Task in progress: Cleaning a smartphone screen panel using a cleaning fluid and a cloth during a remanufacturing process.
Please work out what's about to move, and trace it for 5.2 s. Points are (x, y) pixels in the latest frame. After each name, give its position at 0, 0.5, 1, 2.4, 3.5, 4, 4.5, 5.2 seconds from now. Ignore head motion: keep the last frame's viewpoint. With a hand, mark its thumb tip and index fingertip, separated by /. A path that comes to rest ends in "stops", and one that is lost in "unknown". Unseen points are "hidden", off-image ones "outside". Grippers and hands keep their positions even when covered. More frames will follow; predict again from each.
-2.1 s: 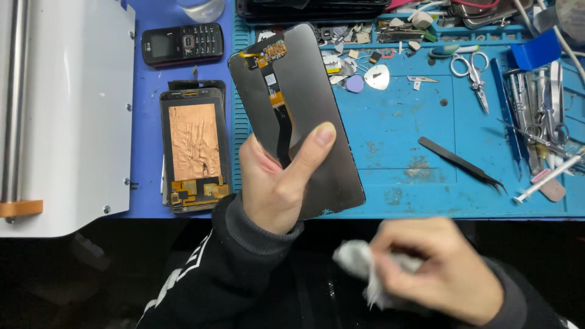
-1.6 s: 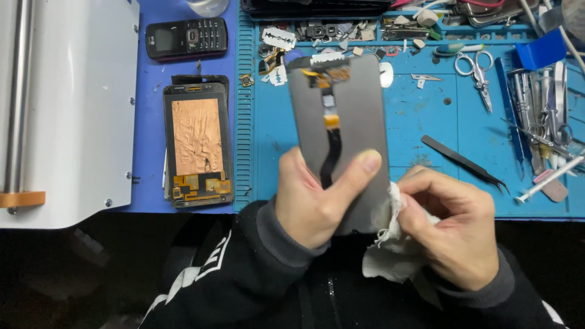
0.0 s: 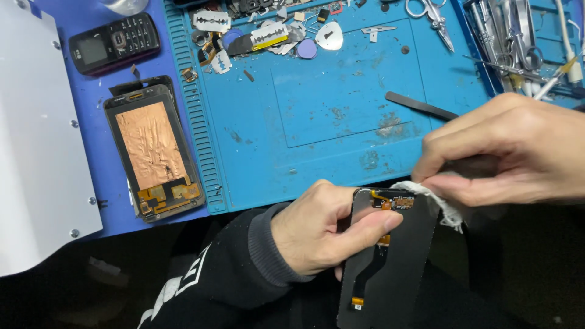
smartphone screen panel with grey back and flex cable: (388, 262) (382, 268) (387, 270) (372, 263) (330, 136) (368, 183) (220, 206) (246, 225)
white cleaning cloth: (443, 201) (378, 202) (384, 204) (400, 197) (412, 219) (431, 177) (515, 176) (315, 126)
left hand: (389, 224)/(363, 245) (375, 230)/(350, 257) (386, 232)/(359, 260) (363, 227)/(333, 261) (283, 172)/(323, 164) (345, 245)/(359, 221) (264, 246)/(272, 231) (270, 276)/(270, 269)
right hand: (435, 188)/(435, 197) (383, 196)/(375, 191) (384, 192)/(380, 190) (394, 187)/(395, 189) (416, 163)/(410, 134) (400, 109)/(391, 91) (514, 111)/(504, 78) (351, 132)/(299, 113)

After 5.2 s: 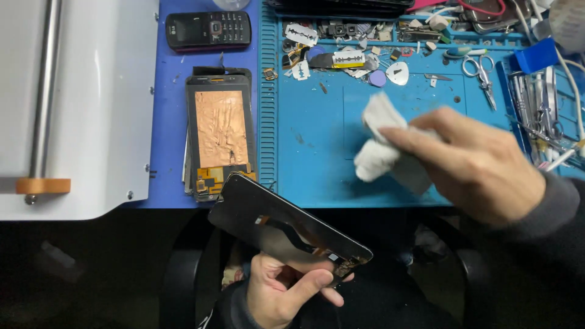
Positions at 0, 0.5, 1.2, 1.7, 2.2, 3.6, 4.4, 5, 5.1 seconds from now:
smartphone screen panel with grey back and flex cable: (291, 230) (303, 227) (334, 201) (393, 171) (377, 149) stops
white cleaning cloth: (388, 144) (451, 237) (503, 194) (573, 171) hidden (421, 238) (344, 274) (238, 292) (213, 297)
black curved tweezers: (471, 155) (471, 155) (479, 155) (583, 113) (533, 101) stops
clear spray bottle: (231, 4) (231, 4) (231, 4) (231, 4) (231, 4) (231, 4) (231, 4) outside outside
left hand: (328, 279)/(330, 272) (332, 279)/(335, 273) (382, 269)/(382, 257) (447, 208)/(453, 197) (439, 208)/(458, 150) (384, 298)/(383, 279) (322, 263)/(325, 248) (210, 298)/(237, 290) (184, 302)/(210, 309)
right hand: (418, 155)/(380, 130) (475, 220)/(427, 218) (509, 166)/(549, 165) outside unknown

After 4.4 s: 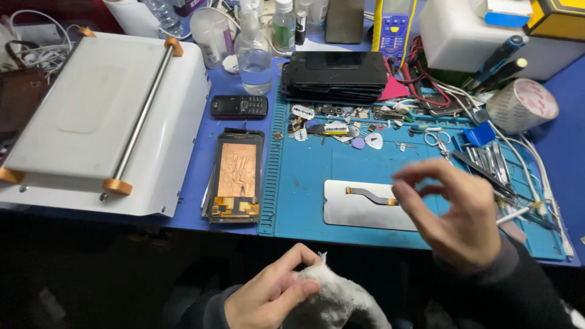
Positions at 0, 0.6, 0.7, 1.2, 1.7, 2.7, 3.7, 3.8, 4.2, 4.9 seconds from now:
white cleaning cloth: (334, 300) (242, 304) (221, 306) outside outside (245, 275) (388, 319) (396, 320) (418, 299) (441, 262)
clear spray bottle: (254, 57) (240, 57) (218, 74) outside outside (197, 91) hidden hidden hidden hidden
left hand: (314, 286)/(318, 276) (219, 304)/(241, 306) (197, 305)/(215, 321) (150, 317)/(173, 326) (166, 315)/(193, 318) (234, 276)/(253, 274) (378, 309)/(376, 325) (385, 317)/(376, 327) (379, 303)/(381, 288) (373, 266)/(373, 254)
right hand: (389, 195)/(396, 174) (231, 27)/(239, 17) (231, 35)/(231, 19) outside/(212, 327) outside unknown

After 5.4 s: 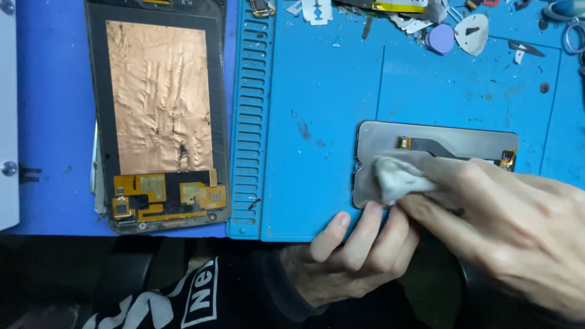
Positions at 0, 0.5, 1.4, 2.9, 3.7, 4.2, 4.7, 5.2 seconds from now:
smartphone screen panel with grey back and flex cable: (435, 166) (437, 164) (450, 168) (456, 161) (454, 164) (459, 167) (455, 164) (460, 166)
white cleaning cloth: (407, 180) (431, 155) (404, 175) (422, 150) (427, 152) (418, 161) (453, 134) (393, 152)
right hand: (446, 222)/(416, 193) (473, 204)/(421, 176) (467, 191)/(407, 167) (463, 180)/(415, 168) (485, 183)/(430, 145) (468, 176)/(431, 141) (472, 174)/(437, 145) (427, 173)/(406, 141)

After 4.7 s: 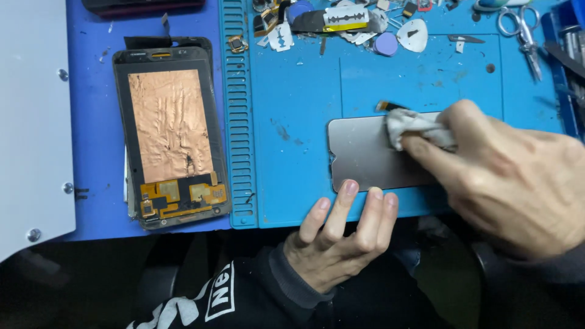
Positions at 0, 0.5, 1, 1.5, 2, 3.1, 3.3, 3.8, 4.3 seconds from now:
smartphone screen panel with grey back and flex cable: (404, 151) (406, 152) (407, 152) (406, 154) (407, 153) (402, 156) (399, 155) (401, 157) (394, 169)
white cleaning cloth: (414, 130) (363, 151) (422, 148) (424, 180) (423, 142) (460, 171) (455, 168) (457, 177) (445, 159)
left hand: (378, 200)/(394, 196) (379, 210)/(392, 200) (379, 198)/(395, 195) (376, 196)/(394, 198) (381, 200)/(396, 199) (369, 198)/(394, 200) (369, 198)/(393, 200) (379, 207)/(407, 194) (409, 213)/(427, 201)
right hand: (437, 162)/(403, 141) (394, 164)/(373, 140) (451, 185)/(405, 163) (463, 193)/(432, 165) (446, 156)/(429, 135) (475, 201)/(448, 173) (472, 197)/(446, 170) (475, 205)/(458, 169) (455, 183)/(447, 146)

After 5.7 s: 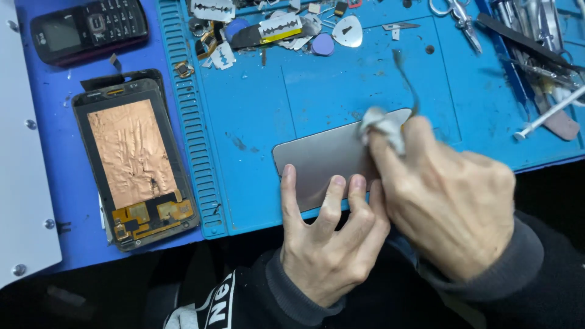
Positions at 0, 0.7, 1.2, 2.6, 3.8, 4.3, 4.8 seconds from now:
white cleaning cloth: (382, 130) (376, 146) (452, 215) (427, 119) (504, 117) (436, 153) (461, 170)
right hand: (402, 150)/(393, 121) (409, 157)/(388, 132) (480, 234)/(440, 212) (449, 140)/(421, 109) (497, 141)/(476, 117) (458, 177)/(437, 153) (479, 195)/(448, 161)

